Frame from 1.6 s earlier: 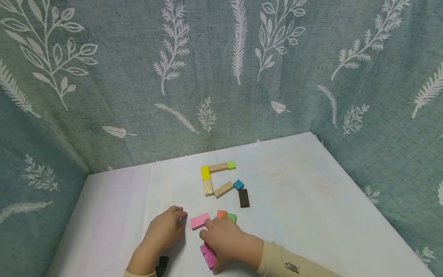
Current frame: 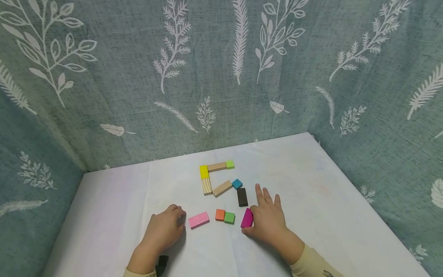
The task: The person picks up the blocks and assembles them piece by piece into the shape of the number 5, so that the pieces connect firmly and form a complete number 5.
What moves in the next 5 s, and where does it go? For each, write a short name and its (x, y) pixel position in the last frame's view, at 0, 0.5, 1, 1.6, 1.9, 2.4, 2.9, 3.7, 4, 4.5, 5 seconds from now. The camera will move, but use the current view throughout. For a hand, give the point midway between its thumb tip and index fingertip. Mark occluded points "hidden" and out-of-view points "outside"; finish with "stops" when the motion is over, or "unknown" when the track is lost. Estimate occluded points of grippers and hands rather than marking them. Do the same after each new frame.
light pink rectangular block: (199, 220) (199, 220) (199, 220) (199, 220) (199, 220) (199, 220) (199, 220) (187, 220) (191, 224) (199, 231) (214, 236)
left hand: (178, 219) (179, 220) (187, 221) unknown
right hand: (242, 220) (241, 219) (241, 218) (241, 219) (240, 219) (241, 214) (212, 230) (187, 219) (186, 217) (206, 244) (254, 223)

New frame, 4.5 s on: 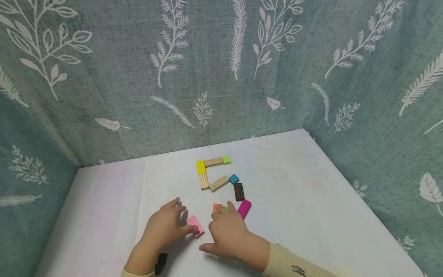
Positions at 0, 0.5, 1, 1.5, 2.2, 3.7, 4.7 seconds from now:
light pink rectangular block: (196, 226) (212, 231) (208, 235) (222, 228) (235, 230) (238, 224) (237, 224)
green cube block: (225, 209) (225, 209) (225, 209) (225, 209) (225, 209) (228, 210) (202, 222)
left hand: (185, 221) (195, 230) (194, 243) (209, 235) (223, 233) (227, 223) (198, 225)
right hand: (204, 239) (251, 218) (255, 221) (255, 225) (259, 223) unknown

